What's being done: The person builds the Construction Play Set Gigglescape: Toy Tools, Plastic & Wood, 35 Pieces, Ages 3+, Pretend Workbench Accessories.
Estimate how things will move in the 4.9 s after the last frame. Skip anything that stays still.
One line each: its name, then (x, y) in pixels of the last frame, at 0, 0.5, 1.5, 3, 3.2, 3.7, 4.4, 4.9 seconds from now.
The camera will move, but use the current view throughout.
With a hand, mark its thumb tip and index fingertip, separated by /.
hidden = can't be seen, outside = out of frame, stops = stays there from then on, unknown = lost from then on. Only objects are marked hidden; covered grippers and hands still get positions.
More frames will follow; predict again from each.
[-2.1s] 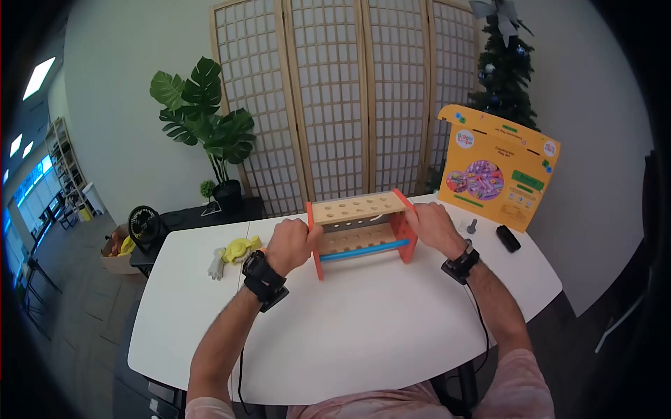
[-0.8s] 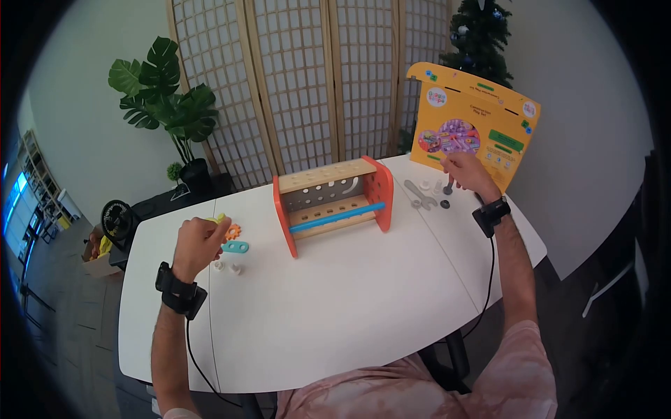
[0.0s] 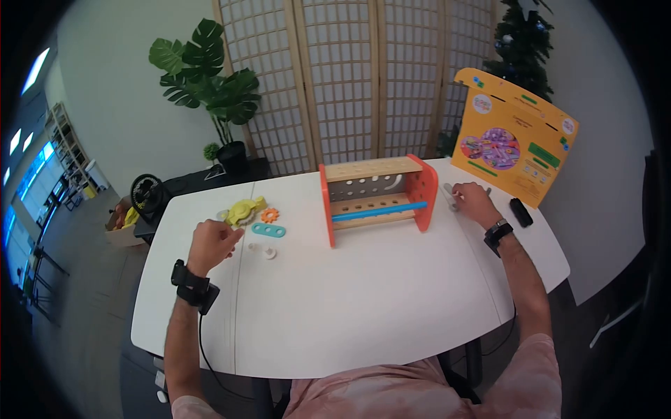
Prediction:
gray toy wrench: (449, 193) (447, 191) (458, 175) (342, 277) (340, 279) (363, 263) (364, 257) (360, 252)
white toy nut: (255, 247) (255, 247) (262, 238) (320, 255) (319, 256) (350, 241) (351, 235) (349, 232)
white toy bolt: (269, 252) (269, 252) (269, 252) (269, 252) (269, 252) (269, 252) (270, 240) (291, 227)
left hand: (240, 229)/(233, 241) (242, 246)/(241, 240) (265, 244)/(264, 232) (310, 247)/(315, 232) (310, 246)/(311, 233) (258, 255)/(256, 234) (275, 251)/(268, 235) (288, 233)/(289, 220)
right hand: (457, 196)/(455, 193) (455, 193)/(454, 188) (472, 182)/(480, 173) (359, 287)/(339, 272) (357, 284)/(339, 273) (375, 264)/(365, 258) (374, 257)/(366, 251) (370, 253)/(363, 247)

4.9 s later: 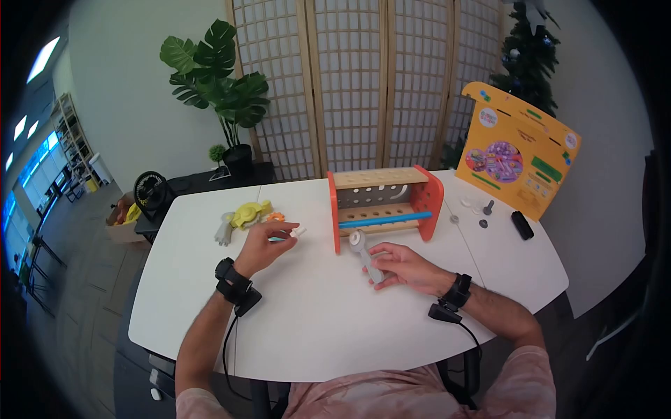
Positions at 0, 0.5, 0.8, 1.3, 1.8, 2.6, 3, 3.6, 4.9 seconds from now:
gray toy wrench: (367, 259) (364, 253) (365, 249) (349, 231) (346, 229) stops
white toy nut: (355, 239) (353, 233) (357, 232) (345, 212) (343, 212) hidden hidden hidden hidden
white toy bolt: (298, 231) (321, 213) (325, 210) (328, 210) (327, 210) (326, 212) (326, 211) (326, 211) hidden
left hand: (294, 237)/(295, 224) (317, 214)/(316, 208) (324, 213)/(325, 207) (326, 211)/(328, 207) (326, 209)/(328, 207) (321, 208)/(325, 212) (321, 209)/(325, 206) (320, 212)/(325, 205) (324, 213)/(328, 209)
right hand: (375, 260)/(368, 254) (371, 251)/(365, 246) (370, 244)/(364, 240) (350, 233)/(346, 227) (345, 230)/(341, 225) (346, 227)/(340, 225) (347, 227)/(340, 225) (347, 227)/(341, 227) (345, 227)/(339, 231)

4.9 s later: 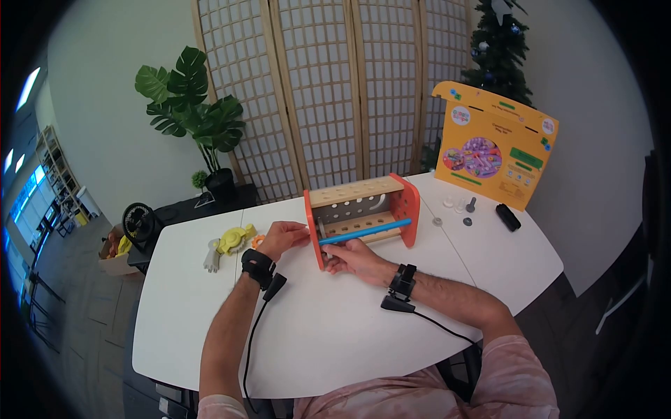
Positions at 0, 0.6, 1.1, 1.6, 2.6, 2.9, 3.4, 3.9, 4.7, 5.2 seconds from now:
wooden toy workbench with red sides: (362, 217) (362, 217) (362, 217) (362, 217) (362, 217) (362, 217) (362, 217) (362, 217) (362, 219) (338, 231)
gray toy wrench: (325, 244) (325, 243) (324, 245) (324, 245) (324, 244) (323, 245) (329, 258) (381, 265) (453, 226) (434, 241)
left hand: (305, 231)/(309, 227) (303, 227)/(307, 222) (304, 227)/(304, 221) (304, 225)/(303, 215) (304, 230)/(306, 219) (305, 227)/(309, 227) (302, 218)/(301, 212) (288, 203)/(290, 200) (302, 202)/(304, 190) (273, 218)/(282, 209)

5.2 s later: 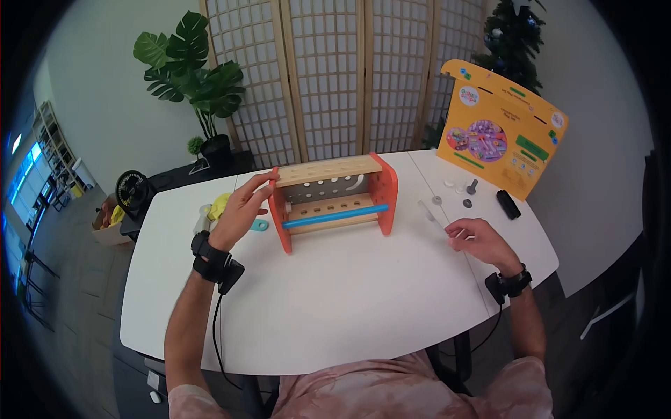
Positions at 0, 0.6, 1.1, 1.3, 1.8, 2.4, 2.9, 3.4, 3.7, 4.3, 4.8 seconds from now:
gray toy wrench: (434, 219) (372, 234) (318, 233) (312, 240) (319, 248) (342, 262) (349, 267) (350, 272) (347, 269) (336, 251) (337, 236)
dark gray toy nut: (468, 203) (468, 203) (468, 203) (468, 203) (465, 200) (358, 224) (364, 227) (363, 239) (356, 237) (336, 221) (333, 206)
dark gray toy bolt: (472, 188) (472, 188) (472, 188) (472, 188) (472, 188) (472, 188) (472, 188) (472, 188) (472, 188) (472, 188) (468, 160)
left hand: (267, 183)/(277, 174) (361, 264)/(369, 244) (318, 247)/(323, 248) (310, 255)/(314, 257) (317, 258)/(329, 259) (340, 277)/(354, 273) (345, 283)/(360, 278) (348, 289)/(361, 281) (346, 286)/(357, 277) (336, 270)/(344, 254) (340, 249)/(347, 235)
right hand: (451, 239)/(449, 230) (396, 262)/(375, 257) (458, 203)/(454, 198) (469, 205)/(464, 199) (464, 206)/(462, 200) (373, 235)/(363, 224) (371, 240)/(366, 230) (365, 255)/(359, 223) (397, 209)/(401, 173) (472, 187)/(476, 181) (467, 161)/(466, 158)

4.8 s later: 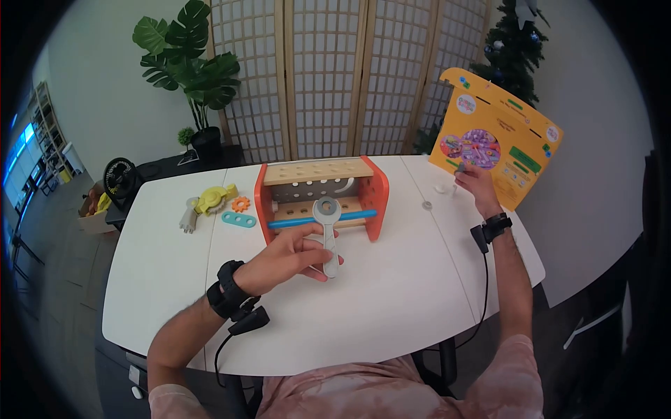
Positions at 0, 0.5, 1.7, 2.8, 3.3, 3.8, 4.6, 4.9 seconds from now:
gray toy wrench: (328, 237) (336, 221) (337, 204) (341, 199) (338, 197) stops
dark gray toy nut: (326, 206) (333, 195) (332, 182) hidden hidden hidden hidden hidden
dark gray toy bolt: (461, 168) (363, 134) (332, 155) (333, 159) stops
left hand: (331, 250)/(338, 237) (337, 231)/(343, 222) (336, 201)/(340, 205) (339, 195)/(342, 193) (335, 186)/(342, 183) (333, 183)/(342, 180) stops
right hand: (460, 169)/(459, 166) (368, 132)/(364, 119) (335, 161)/(324, 153) (327, 157)/(332, 153) (326, 155)/(334, 150) (327, 153)/(338, 153) (321, 148)/(335, 152) (320, 145)/(336, 149)

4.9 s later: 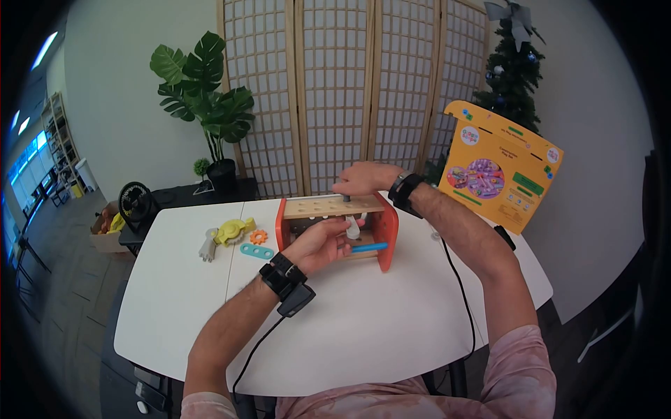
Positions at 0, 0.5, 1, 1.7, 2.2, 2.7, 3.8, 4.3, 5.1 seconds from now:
gray toy wrench: (352, 227) (353, 227) (352, 228) (352, 227) (352, 228) (353, 228) (353, 228) (353, 228) (350, 263)
left hand: (347, 216)/(356, 213) (347, 217)/(356, 213) (347, 216)/(356, 213) (347, 217)/(356, 213) (347, 217)/(356, 214) (347, 217)/(356, 214) (347, 217)/(356, 213) (348, 217)/(356, 213) (352, 275)/(365, 267)
right hand: (335, 183)/(349, 185) (338, 188)/(354, 189) (336, 188)/(351, 191) (337, 188)/(353, 191) (337, 190)/(352, 196) (337, 190)/(352, 192) (336, 192)/(353, 194) (336, 195)/(346, 195) (388, 248)/(390, 252)

